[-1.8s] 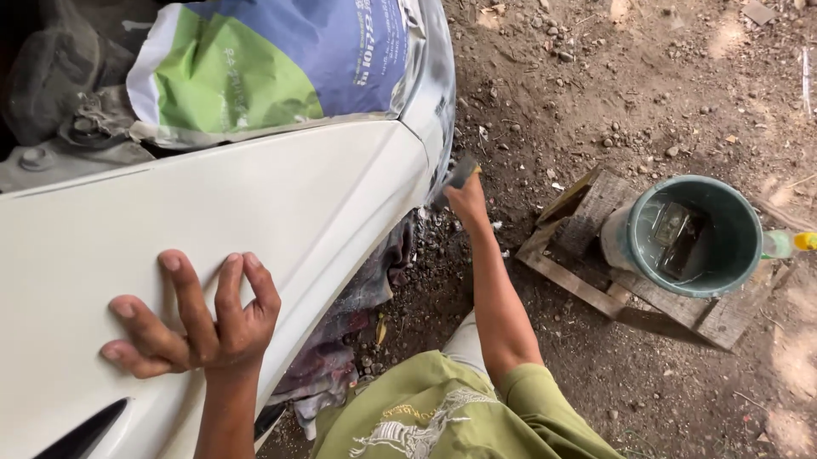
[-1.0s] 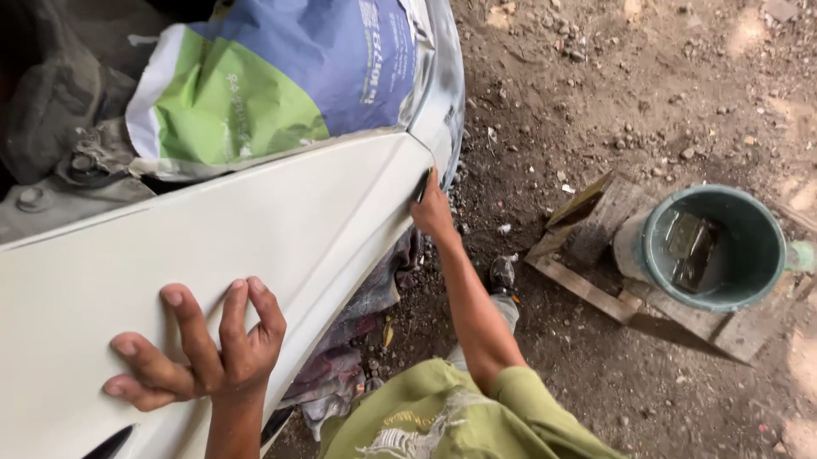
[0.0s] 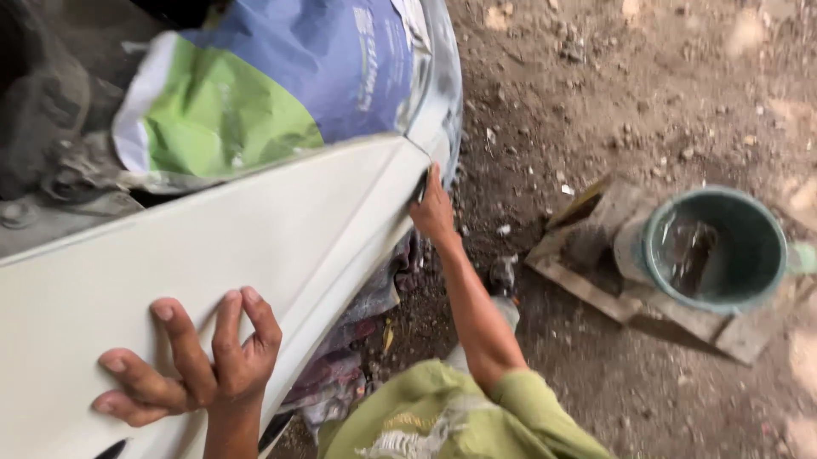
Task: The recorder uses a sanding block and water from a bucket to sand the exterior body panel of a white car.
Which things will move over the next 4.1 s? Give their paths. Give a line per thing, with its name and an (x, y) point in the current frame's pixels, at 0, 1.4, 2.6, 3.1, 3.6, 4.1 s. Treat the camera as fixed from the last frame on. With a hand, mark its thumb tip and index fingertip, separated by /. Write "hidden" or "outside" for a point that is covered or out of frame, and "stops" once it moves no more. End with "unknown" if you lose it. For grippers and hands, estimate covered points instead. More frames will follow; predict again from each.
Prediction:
dark sanding block: (423, 186) (407, 204) (406, 210) (423, 188) (428, 197) (418, 202)
right hand: (414, 202)/(438, 161) (406, 216)/(435, 182) (410, 214)/(434, 170) (421, 208)/(442, 168) (422, 206)/(448, 168) (405, 218)/(433, 182)

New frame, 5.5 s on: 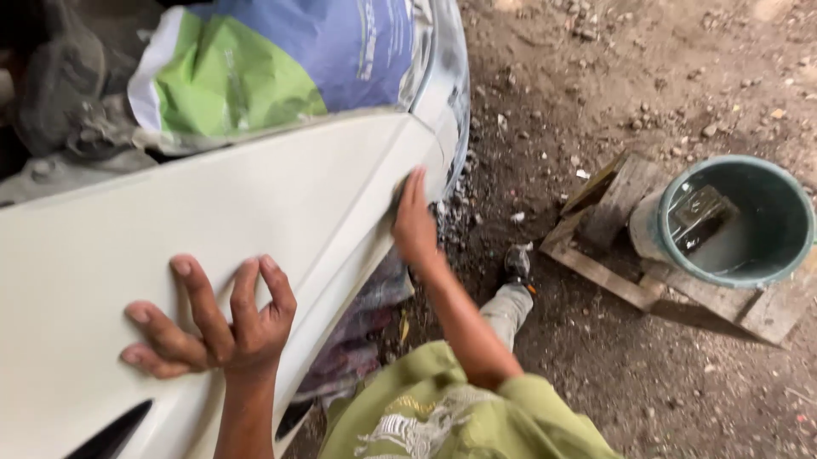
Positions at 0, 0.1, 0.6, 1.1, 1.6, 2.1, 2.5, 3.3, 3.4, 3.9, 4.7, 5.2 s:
dark sanding block: (401, 195) (394, 201) (412, 150) (414, 156) (416, 152) (433, 154) (423, 153) (432, 161) (455, 164) (735, 224) (529, 138) (536, 154)
left hand: (259, 270)/(242, 273) (260, 268)/(244, 274) (255, 269)/(242, 271) (254, 273)/(243, 276) (250, 274)/(241, 285) (251, 270)/(239, 286) (250, 267)/(238, 283) (291, 258)/(271, 245) (358, 231)/(335, 200) (438, 202)/(441, 158) (441, 186)/(448, 154) (439, 208)/(450, 176)
right hand: (410, 213)/(422, 170) (408, 210)/(419, 169) (408, 177)/(422, 127) (412, 168)/(417, 134) (417, 157)/(414, 132) (420, 149)/(421, 134) (417, 146)/(417, 131) (427, 156)/(427, 142) (454, 164)/(453, 157) (733, 218)/(743, 214) (551, 118)/(531, 114) (542, 162)/(550, 161)

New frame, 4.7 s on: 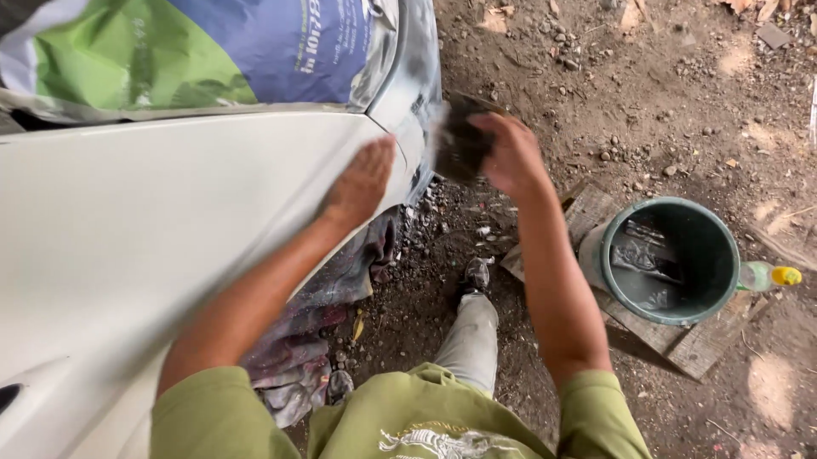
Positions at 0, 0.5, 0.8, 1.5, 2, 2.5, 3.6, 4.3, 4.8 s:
dark sanding block: (465, 138) (476, 157) (435, 210) (324, 190) (346, 190) (353, 200) (380, 204) (348, 198) (344, 191)
left hand: (381, 178)/(392, 147) (389, 204)/(403, 172) (362, 246)/(361, 215) (217, 286)/(212, 269) (215, 283)/(208, 265) stops
right hand: (484, 119)/(470, 114) (481, 166)/(491, 166) (432, 208)/(434, 200) (323, 188)/(351, 173) (335, 193)/(355, 186) (344, 206)/(359, 180) (385, 205)/(393, 203) (345, 197)/(351, 179) (346, 203)/(346, 179)

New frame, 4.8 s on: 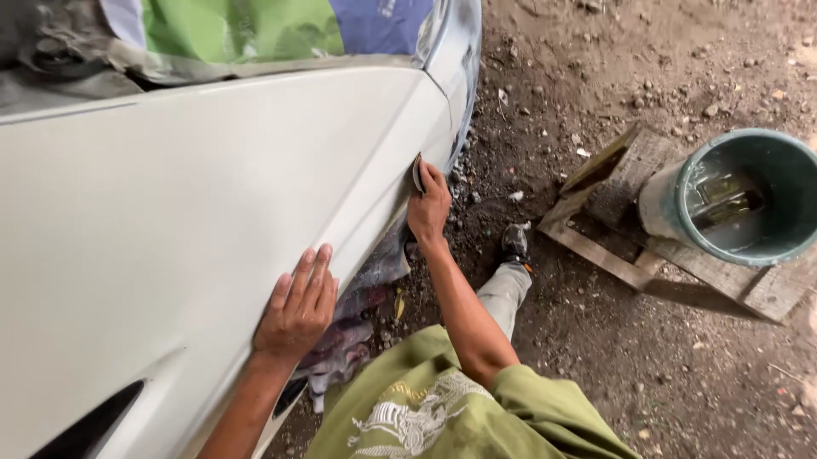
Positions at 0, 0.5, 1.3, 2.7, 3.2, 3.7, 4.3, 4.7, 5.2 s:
dark sanding block: (419, 175) (424, 172) (412, 177) (447, 179) (423, 182) (422, 174) (425, 174) (421, 177) (414, 176)
right hand: (421, 187)/(421, 161) (420, 181)/(427, 160) (415, 191)/(422, 171) (439, 188)/(438, 178) (424, 191)/(427, 176) (421, 184)/(427, 171) (418, 186)/(424, 171) (419, 191)/(425, 172) (409, 194)/(416, 172)

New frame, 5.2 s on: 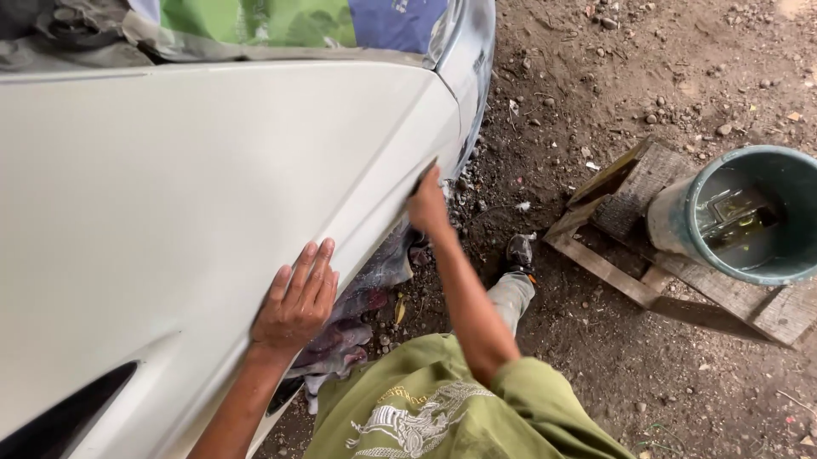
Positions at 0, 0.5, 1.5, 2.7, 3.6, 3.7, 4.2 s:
dark sanding block: (423, 177) (428, 164) (440, 156) (479, 165) (438, 147) (428, 159) (456, 152)
right hand: (417, 194)/(424, 174) (421, 168)/(430, 154) (430, 165)/(443, 151) (478, 160)/(474, 163) (435, 149)/(443, 142) (429, 152)/(445, 139) (445, 160)/(435, 166)

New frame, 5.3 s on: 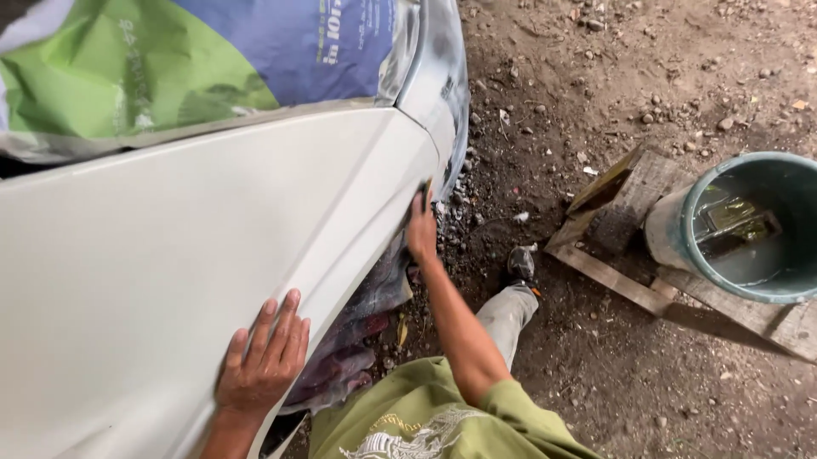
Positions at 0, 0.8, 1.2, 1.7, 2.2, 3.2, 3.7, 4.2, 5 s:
dark sanding block: (424, 196) (414, 187) (424, 183) (402, 207) (421, 177) (373, 214) (374, 214) (428, 171) (423, 166)
right hand: (421, 188)/(432, 172) (407, 187)/(426, 180) (416, 187)/(413, 195) (404, 204)/(417, 198) (412, 184)/(429, 179) (364, 212)/(395, 191) (379, 208)/(407, 183) (416, 181)/(428, 177) (414, 178)/(424, 177)

